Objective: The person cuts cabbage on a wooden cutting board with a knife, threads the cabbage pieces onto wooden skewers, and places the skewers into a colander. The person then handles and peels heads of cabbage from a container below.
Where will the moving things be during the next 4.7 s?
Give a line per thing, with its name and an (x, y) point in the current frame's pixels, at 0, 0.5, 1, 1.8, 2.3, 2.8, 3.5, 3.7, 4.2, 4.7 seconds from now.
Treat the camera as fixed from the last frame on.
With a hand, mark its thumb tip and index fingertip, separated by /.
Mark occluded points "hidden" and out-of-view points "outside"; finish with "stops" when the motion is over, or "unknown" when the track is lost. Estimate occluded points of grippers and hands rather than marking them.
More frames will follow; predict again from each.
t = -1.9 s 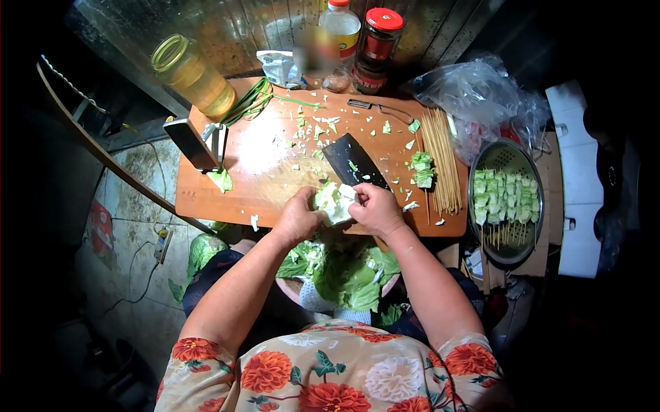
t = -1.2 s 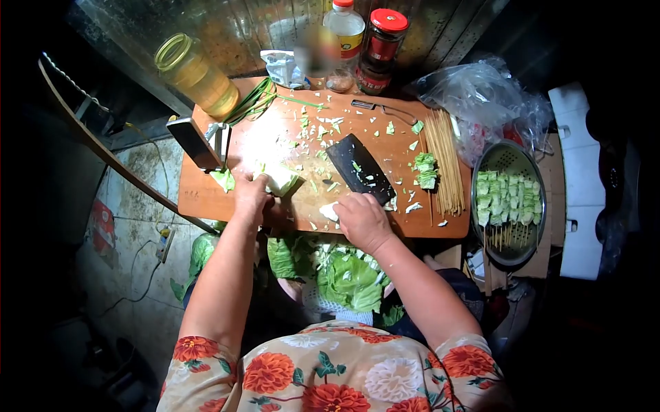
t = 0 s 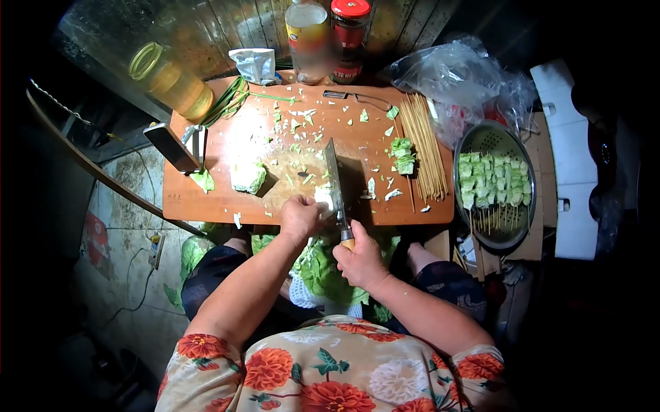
cleaver with wooden handle: (336, 185) (334, 187) (334, 184) (320, 188) (333, 178) (363, 165) (315, 170) (304, 180) (304, 189) (304, 188)
large cabbage chunk: (247, 175) (247, 175) (247, 175) (247, 175) (247, 175) (247, 175) (255, 175) (267, 175) (305, 183) (304, 183)
white cabbage piece: (324, 198) (323, 199) (322, 198) (312, 190) (317, 190) (358, 184) stops
left hand: (323, 205)/(314, 204) (323, 205)/(314, 204) (318, 203)/(312, 201) (308, 192)/(302, 188) (312, 188)/(310, 189) (334, 188)/(339, 175) (243, 177)/(230, 165) (258, 180)/(251, 164) (292, 181)/(288, 168) (294, 177)/(289, 175)
right hand: (338, 247)/(342, 228) (339, 245)/(342, 235) (333, 239)/(338, 231) (343, 246)/(342, 232) (348, 235)/(353, 215) (378, 221)/(380, 205) (339, 235)/(344, 208) (332, 243)/(335, 216) (341, 250)/(338, 222) (339, 246)/(337, 220)

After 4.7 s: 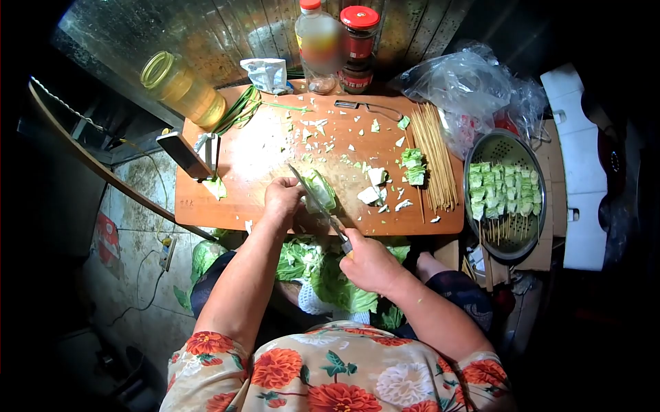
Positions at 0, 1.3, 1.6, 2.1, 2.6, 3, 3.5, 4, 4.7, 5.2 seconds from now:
cleaver with wooden handle: (315, 199) (337, 159) (345, 171) (341, 195) (337, 184) (336, 184) (331, 203) (322, 195) (308, 193) (302, 193)
large cabbage chunk: (316, 193) (323, 193) (322, 190) (332, 189) (334, 188) (327, 190) (323, 193) (319, 195) hidden hidden
left hand: (305, 187)/(301, 184) (309, 190)/(315, 177) (324, 197)/(325, 187) (329, 195)/(327, 187) (332, 195)/(328, 188) (319, 205)/(323, 191) (319, 202)/(318, 194) (317, 203)/(315, 195) (253, 200)/(267, 192) (269, 198)/(274, 187)
right hand: (348, 257)/(346, 230) (351, 232)/(356, 217) (361, 240)/(363, 218) (367, 255)/(367, 232) (361, 235)/(363, 224) (359, 239)/(361, 215) (363, 255)/(363, 240) (351, 245)/(351, 223) (342, 249)/(341, 225) (338, 250)/(336, 226)

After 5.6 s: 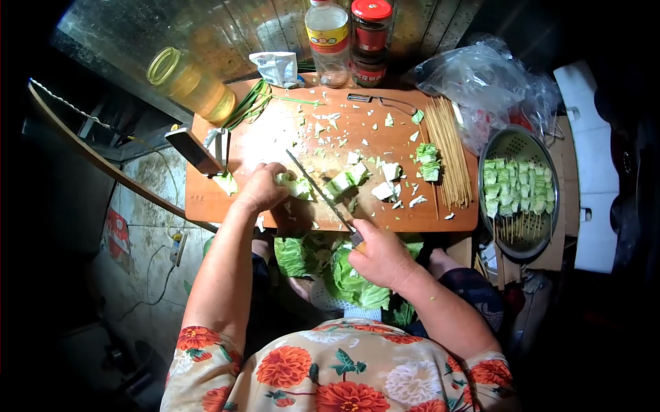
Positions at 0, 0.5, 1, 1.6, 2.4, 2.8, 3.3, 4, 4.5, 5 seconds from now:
leafy cabbage wedge: (295, 186) (299, 193) (298, 195) (300, 197) (297, 196) (300, 193) (312, 190) (300, 194) stops
left hand: (286, 191)/(285, 173) (287, 202)/(290, 185) (291, 202)/(291, 183) (289, 208)/(295, 184) (288, 206)/(290, 190) (288, 202)/(287, 188) (300, 190)/(306, 180) (291, 204)/(295, 189) (292, 206)/(284, 184) (293, 202)/(291, 196)
right hand: (356, 249)/(353, 225) (345, 256)/(346, 234) (345, 257)/(347, 235) (345, 254)/(347, 237) (343, 252)/(348, 229) unknown

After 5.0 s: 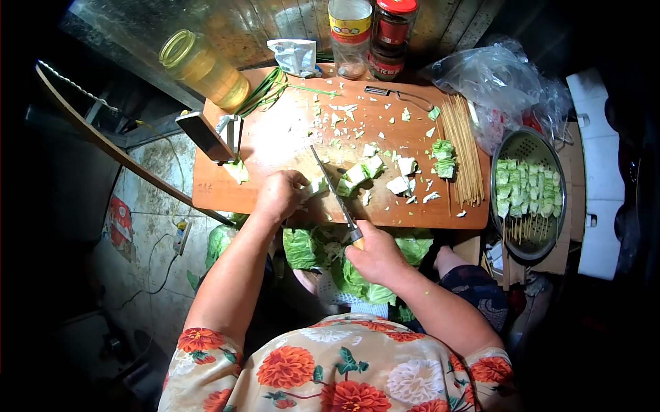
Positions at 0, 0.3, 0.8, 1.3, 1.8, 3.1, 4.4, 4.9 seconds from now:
cleaver with wooden handle: (331, 186) (320, 193) (313, 197) (309, 200) (307, 189) (343, 261) stops
wooden skewer with cabbage: (444, 160) (444, 160) (444, 160) (444, 160) (444, 160) (444, 160) (365, 184) (362, 190)
leafy cabbage wedge: (313, 187) (309, 187) (311, 187) (311, 187) (311, 187) (324, 197) hidden hidden
small green cabbage piece: hidden hidden hidden hidden hidden (303, 173) (320, 120) (324, 126)
left hand: (308, 192)/(305, 187) (304, 193)/(295, 188) (306, 194)/(298, 193) (307, 193)/(299, 191) (307, 195)/(299, 189) (290, 176)/(290, 167) (316, 128)/(315, 118) (317, 140)/(315, 121)
right hand: (352, 247)/(356, 231) (346, 254)/(351, 228) (347, 255)/(348, 231) (346, 256)/(345, 231) (340, 241)/(339, 221) (386, 274)/(382, 265) (388, 224)/(391, 221) (383, 231)/(385, 231)

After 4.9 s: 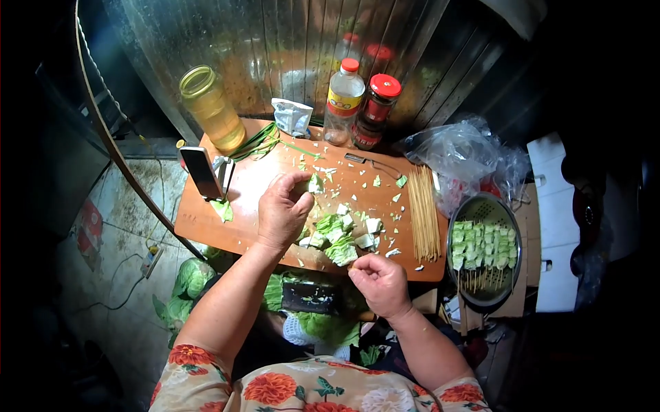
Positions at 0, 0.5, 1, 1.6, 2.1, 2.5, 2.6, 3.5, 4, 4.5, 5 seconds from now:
wooden skewer with cabbage: (337, 239) (340, 233) (340, 225) (338, 223) (325, 234) (324, 231) (324, 231) (330, 225) (317, 229) (327, 242) (367, 210)
small green cabbage piece: (313, 184) (328, 208) (327, 204) (326, 206) hidden hidden hidden hidden hidden hidden hidden
small green cabbage piece: hidden hidden (301, 234) (299, 233) (300, 190) (298, 185) (299, 184) (315, 198) hidden hidden hidden
left hand: (307, 194)/(306, 179) (316, 213)/(324, 199) (305, 201)/(315, 179) (299, 233)/(288, 227) (297, 196)/(293, 191) (297, 189)/(291, 182) (300, 191)/(293, 182) (301, 200)/(306, 179) (289, 173)/(309, 187) (309, 190)/(322, 207) (318, 212)/(313, 209)
right hand: (353, 272)/(354, 272) (350, 266)/(352, 267) (355, 261)/(357, 261) (354, 262)/(355, 263) (346, 270)/(348, 270) (343, 270)/(344, 268) (343, 269)/(345, 268) (349, 269)/(351, 269) (332, 275)/(332, 278) (336, 274)/(335, 276) (379, 249)/(369, 256)

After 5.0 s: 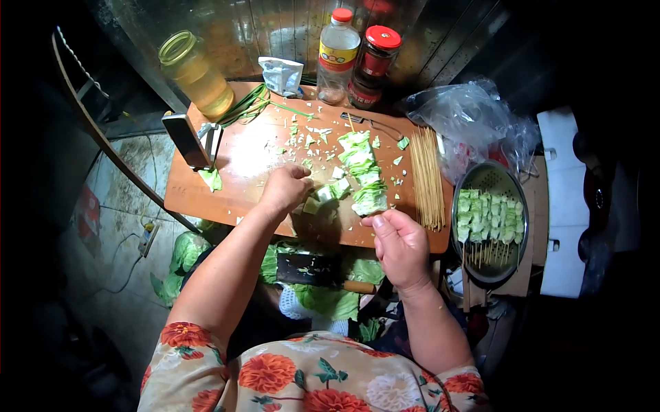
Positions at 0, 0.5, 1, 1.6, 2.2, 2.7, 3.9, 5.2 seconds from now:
wooden skewer with cabbage: (363, 173) (371, 177) (361, 177) (325, 200) (319, 200) (322, 200) (323, 195) (308, 181)
small pale cabbage piece: hidden hidden (319, 196) (289, 153) (286, 146) (291, 144) (310, 158) (290, 140)
left hand: (311, 176)/(306, 173) (322, 193)/(316, 183) (314, 212)/(306, 207) (290, 162)/(284, 151) (287, 154)/(279, 141) (286, 151)/(284, 140) (298, 163)/(303, 154) (296, 173)/(294, 167)
right hand: (376, 219)/(365, 226) (384, 223)/(373, 229) (375, 227)/(368, 234) (350, 244)/(347, 247) (345, 246)/(341, 251) (347, 244)/(342, 250) (344, 241)/(336, 251) (345, 236)/(333, 247)

